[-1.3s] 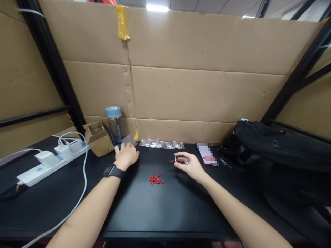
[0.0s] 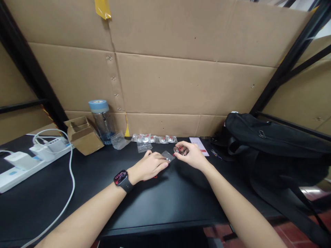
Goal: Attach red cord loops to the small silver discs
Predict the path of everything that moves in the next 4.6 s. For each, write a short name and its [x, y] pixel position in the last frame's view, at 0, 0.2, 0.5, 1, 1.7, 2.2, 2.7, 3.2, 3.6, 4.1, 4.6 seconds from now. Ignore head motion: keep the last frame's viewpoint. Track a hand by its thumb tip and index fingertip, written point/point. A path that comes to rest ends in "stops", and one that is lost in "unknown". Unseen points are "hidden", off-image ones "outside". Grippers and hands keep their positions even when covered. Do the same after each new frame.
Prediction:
pair of silver discs with red loops: [178, 150] [180, 155] [180, 161] [173, 165] hidden hidden [164, 157] [165, 158] [165, 158] [164, 156] [164, 137]
small clear plastic bag: [167, 157] [169, 160] [167, 158] [166, 158] [168, 162] [165, 162] [164, 158] [165, 155] [165, 158] [164, 156] [163, 137]
left hand: [168, 165]/[172, 164] [168, 170]/[175, 170] [168, 173]/[172, 170] [168, 174]/[173, 170] [165, 176]/[171, 173] [159, 172]/[167, 160] [157, 159]/[157, 160] [158, 158]/[158, 151] [160, 159]/[161, 159] [160, 156]/[159, 157] [150, 153]/[151, 149]
right hand: [176, 155]/[175, 149] [178, 160]/[177, 155] [179, 171]/[180, 167] [176, 169]/[172, 165] [169, 157]/[171, 152] [168, 161]/[166, 153] [169, 159]/[170, 159] [173, 157]/[170, 148] [170, 163]/[165, 155] [169, 152]/[166, 153] [166, 137]/[168, 138]

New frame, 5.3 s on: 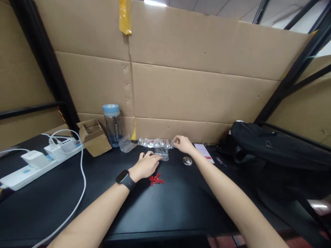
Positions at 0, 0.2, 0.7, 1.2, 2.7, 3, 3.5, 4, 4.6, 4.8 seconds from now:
pair of silver discs with red loops: [170, 144] [178, 145] stops
small clear plastic bag: [169, 144] [178, 145] stops
small clear plastic bag: [161, 154] [172, 157] [174, 156] stops
small silver disc: [187, 161] [186, 157] [187, 159] [183, 154] [174, 160] [174, 161] [178, 172] [181, 176] stops
small silver disc: hidden hidden hidden hidden hidden hidden hidden [187, 161] [187, 159] [185, 152]
red cord loop: hidden hidden [157, 177] [159, 171] hidden [173, 163] [178, 168] [183, 174] stops
red cord loop: hidden hidden hidden hidden hidden hidden hidden [156, 173] [163, 163] [164, 160]
left hand: [159, 162]/[165, 160] [167, 164]/[174, 158] [160, 173]/[157, 175] [164, 164]/[162, 166] [172, 160]/[171, 160] [171, 157]/[171, 158] [174, 174]/[176, 171] [158, 173]/[156, 171] [163, 164]/[161, 162] [166, 162]/[165, 161]
right hand: [174, 144]/[174, 142] [185, 162]/[181, 153] [188, 164]/[184, 158] [185, 160]/[181, 151] [174, 160]/[172, 161] [175, 164]/[174, 165] [179, 167]/[179, 168] [185, 164]/[180, 162] [188, 163]/[183, 157] [187, 157]/[183, 151]

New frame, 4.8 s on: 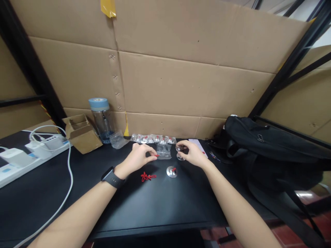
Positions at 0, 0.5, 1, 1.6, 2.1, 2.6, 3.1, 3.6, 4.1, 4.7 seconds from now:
small silver disc: [172, 172] [172, 172] [172, 172] [172, 172] [172, 172] [172, 172] [172, 172] [171, 170] [167, 155] [165, 153]
small silver disc: [178, 147] [163, 153] [164, 153] [164, 151] [166, 155] [163, 154] [161, 168] [160, 168] [162, 156] [162, 153]
red cord loop: [174, 169] [174, 169] [174, 169] [174, 169] [174, 169] [174, 169] [174, 169] [173, 168] [170, 155] [167, 153]
red cord loop: [156, 156] [161, 153] [162, 153] hidden hidden [164, 152] [162, 165] [158, 165] [158, 155] [160, 152]
left hand: [158, 158]/[157, 157] [160, 154]/[162, 154] [161, 153]/[162, 153] [160, 154]/[162, 153] [158, 155]/[164, 156] [161, 154]/[161, 154] [163, 164]/[162, 164] [161, 164]/[158, 168] [159, 154]/[159, 155] [161, 153]/[162, 152]
right hand: [180, 153]/[176, 147] [165, 160]/[165, 152] [164, 160]/[165, 151] [165, 158]/[167, 151] [167, 152]/[167, 154] [165, 155]/[165, 156] [164, 164]/[163, 164] [175, 170]/[173, 171] [171, 156]/[171, 157] [166, 154]/[167, 154]

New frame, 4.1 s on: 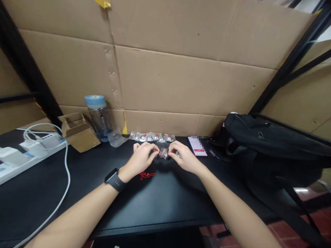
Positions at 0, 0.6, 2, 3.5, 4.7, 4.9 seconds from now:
small clear plastic bag: [162, 147] hidden [163, 151] [160, 155] [161, 153] [160, 149]
small silver disc: [165, 154] [164, 151] [171, 150] [163, 160] [161, 154] [161, 151]
small silver disc: [161, 154] [161, 151] [170, 150] [162, 160] [160, 153] [160, 151]
red cord loop: [169, 153] [166, 151] [175, 148] [166, 158] hidden hidden
left hand: [157, 152]/[158, 153] [160, 151]/[161, 150] [160, 162]/[164, 158] [161, 171]/[169, 168] [156, 156]/[155, 156] [155, 153]/[153, 154]
right hand: [170, 154]/[170, 155] [165, 152]/[166, 152] [173, 157]/[172, 149] [167, 161]/[170, 155] [167, 156]/[166, 158] [168, 152]/[167, 154]

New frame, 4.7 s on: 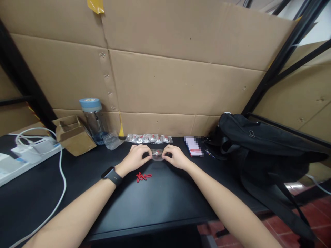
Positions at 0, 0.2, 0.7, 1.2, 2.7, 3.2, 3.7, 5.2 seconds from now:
small clear plastic bag: [157, 154] [157, 150] [157, 155] [157, 153] [164, 137] stops
small clear plastic bag: hidden hidden hidden hidden hidden [115, 138] [156, 151] hidden
small silver disc: [158, 154] [157, 152] [158, 156] [157, 153] [163, 137] stops
small silver disc: hidden hidden hidden hidden [176, 154] [176, 153] [174, 151] [158, 153]
left hand: [152, 157]/[151, 157] [151, 154]/[150, 155] [152, 155]/[154, 153] [151, 155]/[152, 155] [120, 145]/[123, 140] [112, 138]/[115, 138] [156, 160]/[157, 157] [157, 153]/[158, 154]
right hand: [163, 157]/[163, 158] [164, 153]/[164, 155] [165, 154]/[159, 153] [162, 153]/[159, 154] [175, 151]/[174, 145] [178, 158]/[175, 152] [175, 155]/[174, 149] [159, 161]/[162, 152]

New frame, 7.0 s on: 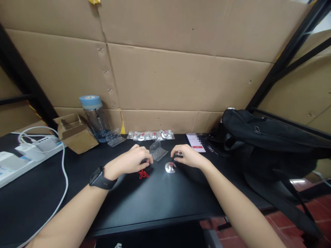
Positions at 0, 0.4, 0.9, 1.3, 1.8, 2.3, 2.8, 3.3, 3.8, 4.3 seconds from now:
small silver disc: [170, 167] [170, 167] [170, 167] [170, 167] [170, 167] [170, 167] [170, 167] [170, 167] [169, 167] [167, 150]
small silver disc: [178, 154] [178, 154] [179, 151] [170, 146] [161, 151] [160, 150] [162, 151] [163, 158] [160, 165] [160, 150]
red cord loop: [173, 165] [173, 165] [173, 165] [173, 165] [173, 165] [173, 165] [173, 165] [172, 165] [170, 164] [169, 149]
red cord loop: hidden [148, 175] [155, 161] [157, 152] [159, 150] [160, 151] [161, 152] [162, 157] [159, 162] [157, 151]
left hand: [149, 164]/[152, 166] [149, 176]/[147, 177] [157, 162]/[156, 162] [159, 153]/[160, 153] [159, 150]/[160, 152] [159, 151]/[159, 153] [160, 152]/[160, 153] [162, 161]/[163, 160] [159, 162]/[158, 165] [159, 151]/[159, 152]
right hand: [174, 160]/[172, 159] [179, 148]/[179, 145] [179, 155]/[176, 148] [171, 152]/[171, 144] [161, 159]/[164, 149] [161, 159]/[164, 151] [165, 152]/[163, 153] [166, 156]/[166, 157] [173, 167]/[170, 166] [170, 150]/[169, 151]

